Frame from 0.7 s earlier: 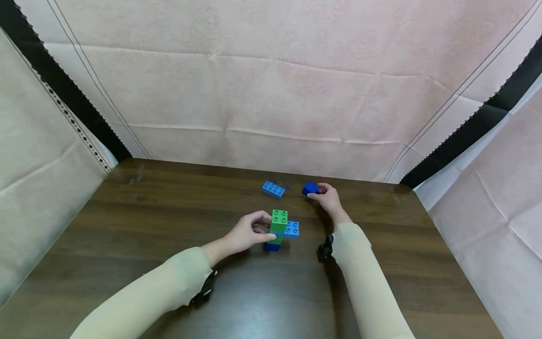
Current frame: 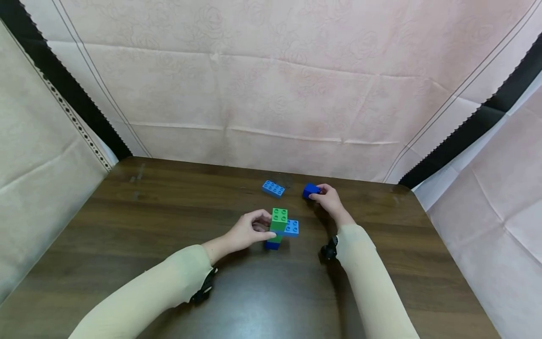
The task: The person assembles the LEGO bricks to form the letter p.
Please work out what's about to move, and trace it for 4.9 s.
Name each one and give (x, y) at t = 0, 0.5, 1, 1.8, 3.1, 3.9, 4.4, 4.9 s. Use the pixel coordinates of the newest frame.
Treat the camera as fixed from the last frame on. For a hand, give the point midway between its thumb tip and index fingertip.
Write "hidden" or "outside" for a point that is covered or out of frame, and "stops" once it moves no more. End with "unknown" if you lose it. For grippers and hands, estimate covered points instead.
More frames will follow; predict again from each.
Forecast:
dark blue square brick: (311, 192) (314, 194) (320, 194) (310, 206) (303, 220) stops
right hand: (311, 192) (313, 190) (316, 191) (305, 205) (295, 220) stops

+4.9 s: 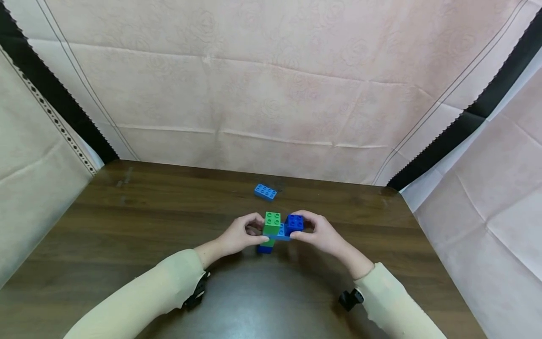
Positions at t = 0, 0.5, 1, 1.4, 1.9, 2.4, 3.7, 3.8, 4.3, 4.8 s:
light blue flat 2x4 brick: (265, 191) (265, 191) (265, 191) (265, 191) (265, 191) (266, 191) (291, 193) (292, 193) (299, 191) (308, 192)
right hand: (288, 225) (299, 227) (288, 199) (277, 193) (272, 193) (270, 195) (294, 190) (297, 190) (302, 191) (309, 193)

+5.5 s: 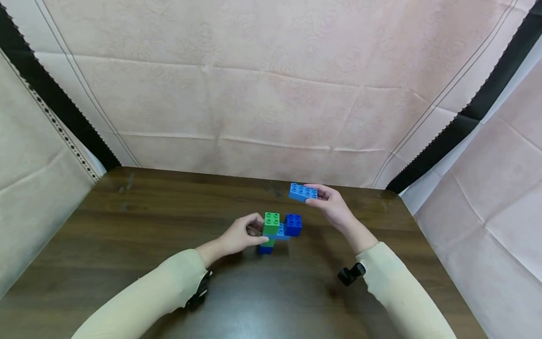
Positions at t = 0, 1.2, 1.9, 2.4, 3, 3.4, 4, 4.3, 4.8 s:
light blue flat 2x4 brick: (303, 193) (282, 209) (281, 214) stops
right hand: (303, 193) (282, 209) (281, 214) (278, 214) (275, 214) (275, 214) (274, 216) (274, 216) (285, 214)

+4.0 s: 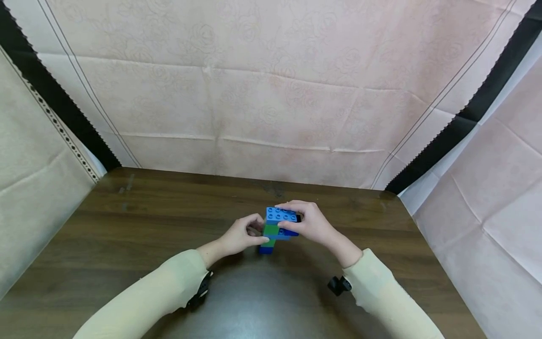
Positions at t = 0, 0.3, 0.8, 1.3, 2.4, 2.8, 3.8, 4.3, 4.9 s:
dark blue square brick: (291, 232) (291, 232) (291, 232) (291, 232) (291, 232) (291, 232) (296, 222) (301, 214) (301, 202)
light blue flat 2x4 brick: (281, 216) (281, 215) (281, 216) (280, 215) (281, 215) (282, 216) (285, 207) (290, 195) (289, 187)
green and blue brick stack: (271, 234) (271, 234) (271, 234) (271, 234) (271, 234) (271, 234) (273, 229) (277, 222) (279, 214)
right hand: (274, 216) (275, 216) (285, 215) (283, 216) (273, 215) (286, 217) (288, 207) (294, 196) (295, 187)

